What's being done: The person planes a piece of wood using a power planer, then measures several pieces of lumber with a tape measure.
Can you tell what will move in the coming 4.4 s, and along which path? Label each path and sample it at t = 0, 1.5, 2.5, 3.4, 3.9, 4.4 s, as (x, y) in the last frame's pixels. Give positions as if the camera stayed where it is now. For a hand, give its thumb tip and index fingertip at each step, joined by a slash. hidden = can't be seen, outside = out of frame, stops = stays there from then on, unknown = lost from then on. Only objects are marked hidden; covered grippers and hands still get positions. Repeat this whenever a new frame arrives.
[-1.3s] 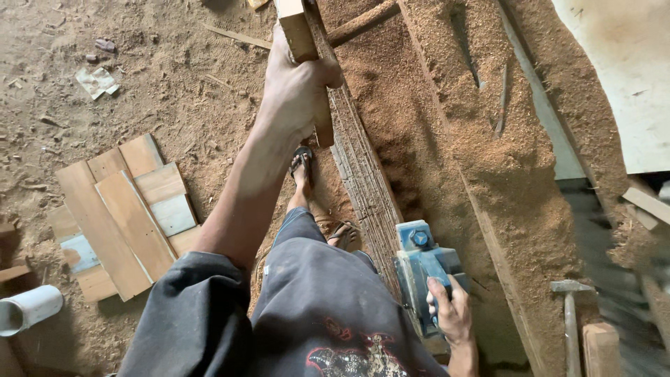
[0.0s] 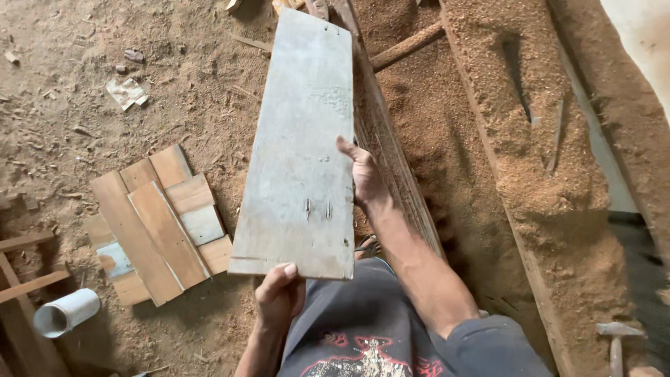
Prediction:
grey painted wooden plank: (301, 141) (374, 133) (404, 196) (353, 105) stops
blue electric power planer: hidden (444, 300) (464, 335) (405, 203) outside outside
left hand: (290, 282)/(291, 296) (381, 164)/(366, 146) (411, 234)/(377, 190) (290, 173)/(287, 173) (275, 130)/(274, 134) (269, 130)/(264, 133)
right hand: (349, 157)/(339, 157) (446, 202)/(456, 189) (483, 370)/outside (430, 253)/(425, 260) (365, 30)/(360, 52) outside

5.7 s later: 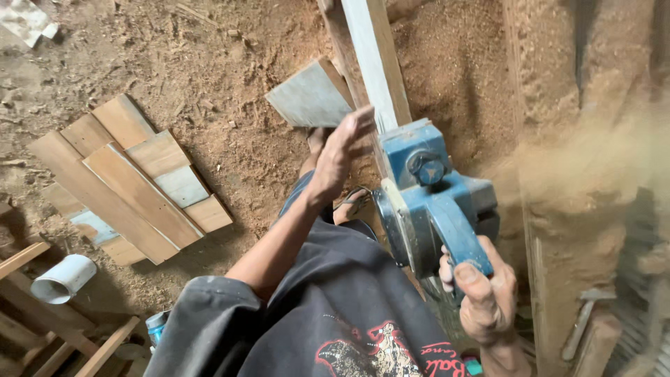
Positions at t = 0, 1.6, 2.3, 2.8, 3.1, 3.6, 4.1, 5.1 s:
grey painted wooden plank: (385, 94) (409, 174) outside (389, 114) (414, 211) (404, 181) (409, 184) (382, 92)
blue electric power planer: (434, 204) (462, 319) (409, 54) outside (396, 107) (461, 343) (463, 334) (437, 191)
left hand: (350, 131)/(376, 113) (388, 116)/(385, 97) (335, 84)/(367, 86) (329, 84)/(368, 86) (321, 92)/(361, 104) (355, 166)/(372, 132) (400, 170)/(411, 150) (356, 141)/(381, 129)
right hand: (464, 272)/(447, 261) outside (439, 109)/(426, 122) outside (487, 72)/(425, 90) outside outside (464, 260)/(449, 254)

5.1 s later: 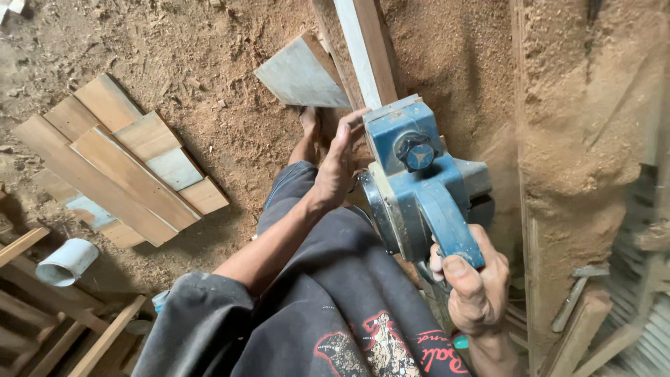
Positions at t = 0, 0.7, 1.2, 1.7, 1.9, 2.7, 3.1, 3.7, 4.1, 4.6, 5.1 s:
grey painted wooden plank: (374, 73) (410, 194) (390, 120) (382, 100) (382, 100) (355, 89) (346, 77) (379, 102) (392, 111) (399, 156) (407, 149)
blue electric power planer: (427, 188) outside outside (475, 144) (518, 277) (513, 294) (516, 300) (511, 300) (507, 328) (457, 330) (450, 303)
left hand: (344, 133)/(371, 118) (345, 110)/(364, 103) (338, 113)/(367, 120) (375, 213)/(373, 195) (407, 270)/(392, 214) (479, 363)/(456, 293) (469, 354)/(457, 295) outside/(486, 324) (463, 298)/(413, 249) (435, 245)/(396, 211) (412, 227)/(400, 203)
right hand: (452, 263)/(438, 253) outside/(386, 18) outside (563, 238)/(502, 168) (560, 344)/(533, 301) (545, 301)/(522, 293) (546, 303)/(524, 297) (538, 300)/(517, 296) (534, 345)/(516, 347) outside/(468, 370) (477, 374)/(464, 346)

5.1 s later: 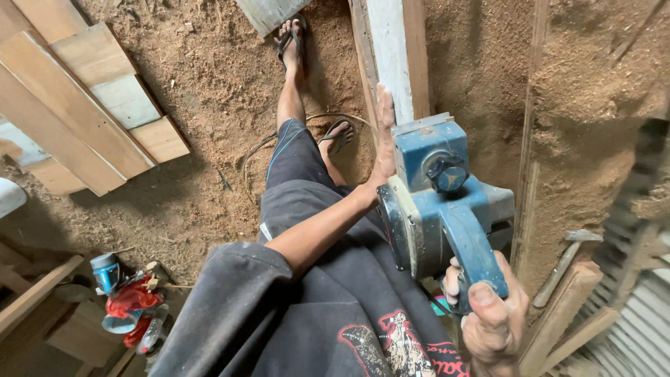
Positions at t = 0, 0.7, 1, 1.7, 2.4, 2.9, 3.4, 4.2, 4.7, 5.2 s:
grey painted wooden plank: (400, 63) (393, 39) outside outside outside outside outside (355, 11) (376, 42) (385, 91)
blue electric power planer: (445, 207) (449, 88) (445, 2) outside outside outside (460, 249) stops
pink and teal tape measure: (440, 306) (440, 306) (440, 306) (440, 306) (440, 306) (440, 306) (440, 306) (440, 306) (448, 315) (577, 328)
left hand: (400, 132)/(388, 98) (432, 163)/(427, 141) (436, 166)/(431, 131) (349, 25)/outside outside outside (421, 37)/outside (331, 103)/(320, 80) (329, 46)/(324, 61) (315, 89)/(321, 75)
right hand: (478, 293)/(457, 269) (500, 153)/(465, 148) outside/(463, 41) unknown

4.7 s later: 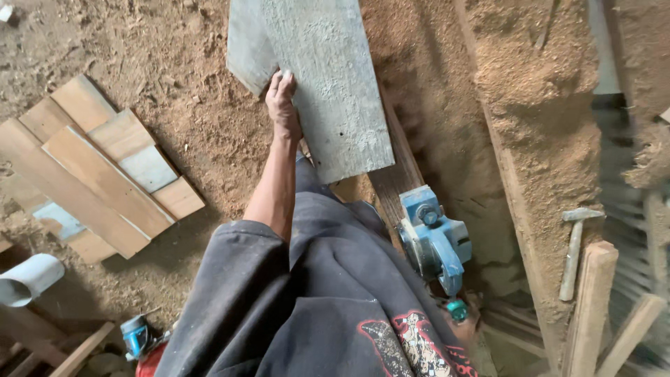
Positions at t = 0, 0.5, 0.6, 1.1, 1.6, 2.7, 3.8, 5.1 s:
grey painted wooden plank: (330, 68) (337, 101) (337, 101) (337, 101) (337, 101) (337, 101) (337, 101) outside
pink and teal tape measure: (456, 310) (563, 283) (519, 242) (326, 198) (286, 166) (299, 164) (302, 164) hidden
left hand: (288, 76)/(287, 88) (277, 107)/(282, 96) (320, 145)/(329, 129) (341, 205)/(341, 176) (296, 172)/(303, 170) (308, 166)/(311, 165) (309, 167)/(315, 167) unknown
right hand: (457, 284)/(434, 304) (537, 285)/(583, 278) (497, 255)/(543, 233) (348, 193)/(349, 180) (394, 140)/(401, 139) (394, 143)/(394, 142) (397, 145)/(396, 141) (350, 74)/(378, 50)

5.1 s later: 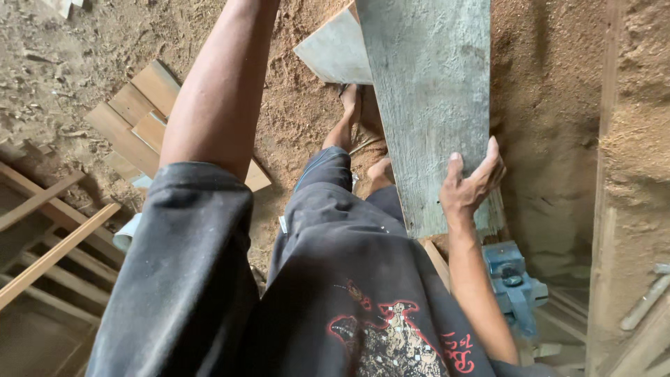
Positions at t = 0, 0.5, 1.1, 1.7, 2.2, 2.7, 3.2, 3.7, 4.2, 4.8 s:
grey painted wooden plank: (431, 89) (430, 80) (434, 91) (431, 161) (414, 191) (414, 191) (414, 191) (414, 191) (414, 191) hidden
pink and teal tape measure: hidden hidden (315, 40) (285, 252) (301, 267) (275, 269) (274, 293) (289, 277) (298, 272) (266, 212)
right hand: (457, 162)/(494, 144) (460, 162)/(497, 145) (461, 166)/(496, 151) (463, 238)/(487, 228) (416, 266)/(419, 258) (337, 266)/(342, 264) (256, 307)/(253, 286) (283, 286)/(274, 269) (303, 270)/(308, 266) (262, 216)/(269, 214)

